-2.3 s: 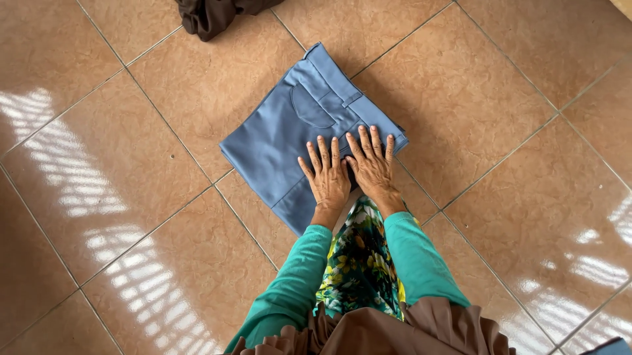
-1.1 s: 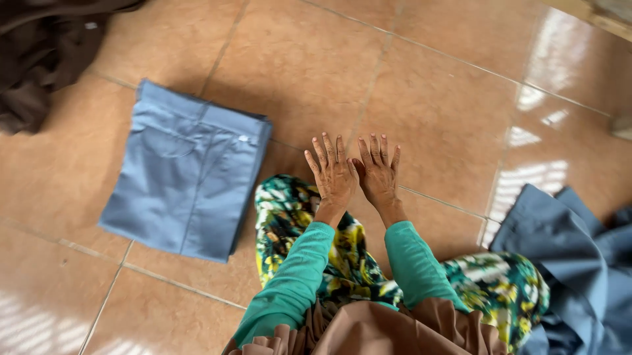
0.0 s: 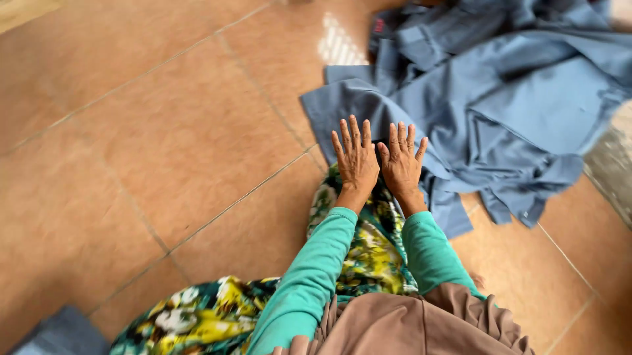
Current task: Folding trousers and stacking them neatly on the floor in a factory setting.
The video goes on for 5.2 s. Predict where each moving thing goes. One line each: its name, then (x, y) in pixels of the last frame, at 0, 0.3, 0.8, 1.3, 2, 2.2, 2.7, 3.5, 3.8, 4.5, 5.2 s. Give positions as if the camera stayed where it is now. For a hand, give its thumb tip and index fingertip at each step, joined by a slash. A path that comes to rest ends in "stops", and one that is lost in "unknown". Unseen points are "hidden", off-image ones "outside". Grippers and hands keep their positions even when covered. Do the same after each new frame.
blue-grey trousers: (484, 104) (484, 104) (496, 101) (499, 110) (461, 129) (443, 141) (436, 131) (412, 113) (409, 116) (369, 109) (317, 157)
left hand: (372, 145)/(365, 122) (420, 155)/(420, 130) (444, 158)/(448, 137) (454, 141)/(451, 121) (406, 157)/(404, 128) (411, 152)/(406, 129) (463, 153)/(443, 115) (346, 118)/(327, 107) (338, 126)/(326, 127) (270, 94)/(266, 93) (190, 216)/(201, 215)
right hand: (379, 145)/(393, 125) (424, 147)/(440, 132) (505, 139)/(511, 137) (488, 124)/(490, 135) (503, 139)/(505, 134) (505, 148)/(523, 132) (449, 140)/(449, 128) (372, 87)/(372, 87) (389, 84)/(380, 77) (370, 80)/(374, 64) (293, 174)/(285, 167)

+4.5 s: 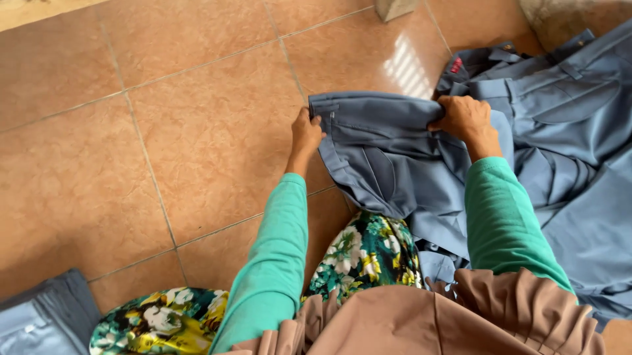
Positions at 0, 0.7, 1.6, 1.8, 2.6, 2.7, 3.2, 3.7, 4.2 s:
blue-grey trousers: (420, 158) (347, 198) (231, 145) (227, 178) (197, 188) (188, 188) (175, 210) (163, 209) (128, 207)
left hand: (318, 116)/(314, 114) (200, 229)/(214, 224) (126, 146)/(140, 147) (118, 209)/(128, 218) (180, 207)/(212, 197) (140, 202)/(171, 186) (80, 246)/(104, 245) (125, 241)/(147, 244) outside/(19, 254)
right hand: (430, 128)/(440, 111) (317, 206)/(311, 198) (326, 183)/(322, 182) (300, 212)/(294, 208) (304, 201)/(302, 197) (312, 191)/(310, 185) (276, 265)/(269, 262) (311, 226)/(306, 224) (312, 211)/(299, 208)

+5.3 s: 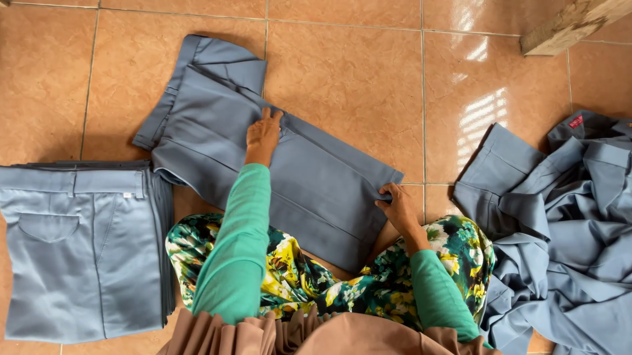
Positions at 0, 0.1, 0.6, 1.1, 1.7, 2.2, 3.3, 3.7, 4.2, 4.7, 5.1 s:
blue-grey trousers: (272, 163) (273, 164) (276, 161) (275, 156) (275, 165) (273, 160) (270, 159) (273, 157) (346, 173) (296, 152) (295, 148)
left hand: (277, 128)/(280, 116) (278, 129)/(274, 124) (272, 117)/(273, 114) (276, 110)/(276, 110) (268, 134)/(264, 132) (339, 171)/(339, 154) (295, 169)/(280, 152) (300, 166)/(285, 152) (427, 199)/(425, 187) (305, 152)/(306, 162) (308, 167)/(299, 158)
right hand: (375, 204)/(381, 193) (376, 202)/(383, 187) (393, 191)/(397, 183) (397, 185)/(401, 181) (409, 148)/(419, 140) (343, 160)/(345, 143) (394, 170)/(420, 166) (424, 165)/(427, 156) (546, 172)/(537, 150) (339, 157)/(349, 145) (401, 189)/(413, 179)

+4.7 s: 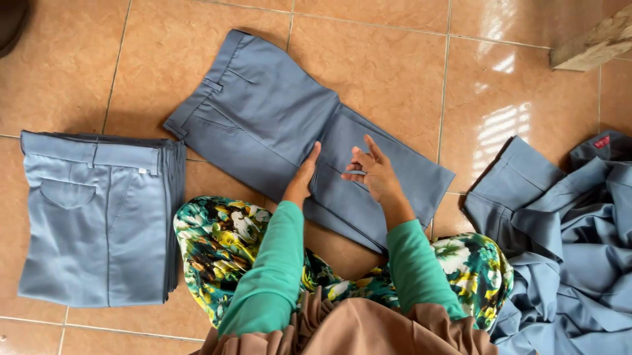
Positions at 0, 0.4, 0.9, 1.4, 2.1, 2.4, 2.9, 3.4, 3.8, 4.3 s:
blue-grey trousers: (311, 143) (310, 139) (312, 149) (313, 148) (314, 149) (317, 152) (365, 156) (335, 153) (328, 144) (350, 153)
left hand: (319, 143)/(320, 153) (321, 159)/(314, 150) (316, 176)/(305, 162) (358, 162)/(355, 144) (340, 173)/(334, 154) (328, 186)/(322, 165) (390, 192)/(390, 176) (279, 129)/(285, 139) (268, 152)/(257, 141) (303, 175)/(285, 151)
right hand: (353, 149)/(365, 140) (413, 190)/(426, 181) (409, 162)/(420, 146) (366, 167)/(373, 150) (412, 178)/(423, 165) (421, 189)/(443, 177) (451, 180)/(469, 146) (338, 162)/(346, 138) (349, 186)/(353, 167) (391, 189)/(390, 170)

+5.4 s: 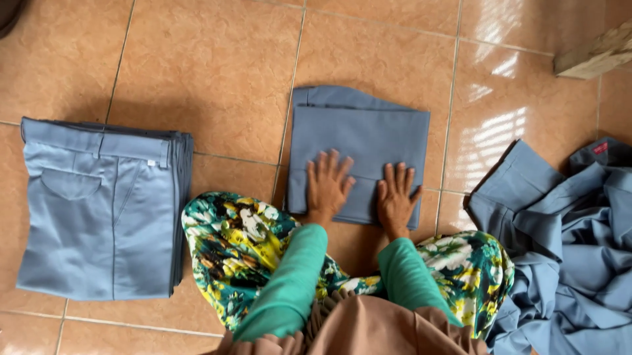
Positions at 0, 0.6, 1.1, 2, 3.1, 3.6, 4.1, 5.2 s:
blue-grey trousers: (358, 156) (359, 166) (325, 173) (347, 142) (352, 150) stops
left hand: (353, 182)/(349, 161) (313, 181)/(287, 173) (298, 191)/(288, 184) (316, 177)/(306, 179) (382, 212)/(385, 188) (383, 213)/(385, 187) (388, 208)/(387, 184) (379, 183)/(385, 162)
right hand: (381, 185)/(388, 167) (353, 240)/(371, 194) (382, 222)/(367, 194) (385, 201)/(396, 180) (415, 135)/(418, 134) (409, 163)/(425, 149) (390, 215)/(398, 218) (388, 179)/(401, 163)

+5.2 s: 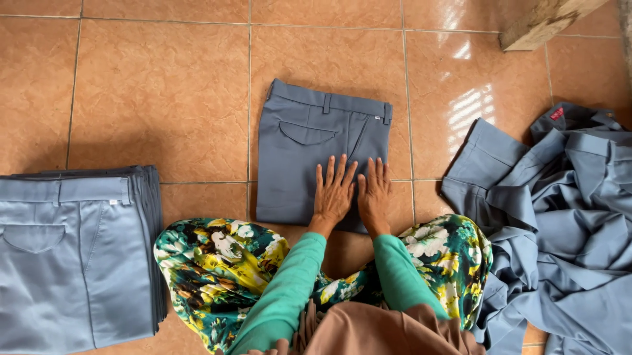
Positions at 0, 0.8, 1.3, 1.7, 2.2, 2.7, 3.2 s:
blue-grey trousers: (323, 156) (328, 159) (315, 168) (105, 203) (60, 285) (49, 288) (49, 288)
left hand: (353, 184)/(356, 163) (289, 168)/(258, 162) (274, 156)/(258, 153) (34, 205)/(14, 207) (18, 289)/outside (11, 279)/outside (111, 212)/(79, 202)
right hand: (362, 179)/(371, 162) (370, 168)/(395, 151) (346, 158)/(358, 145) (170, 190)/(182, 169) (116, 281)/(138, 237) (131, 239)/(130, 209) (123, 204)/(116, 180)

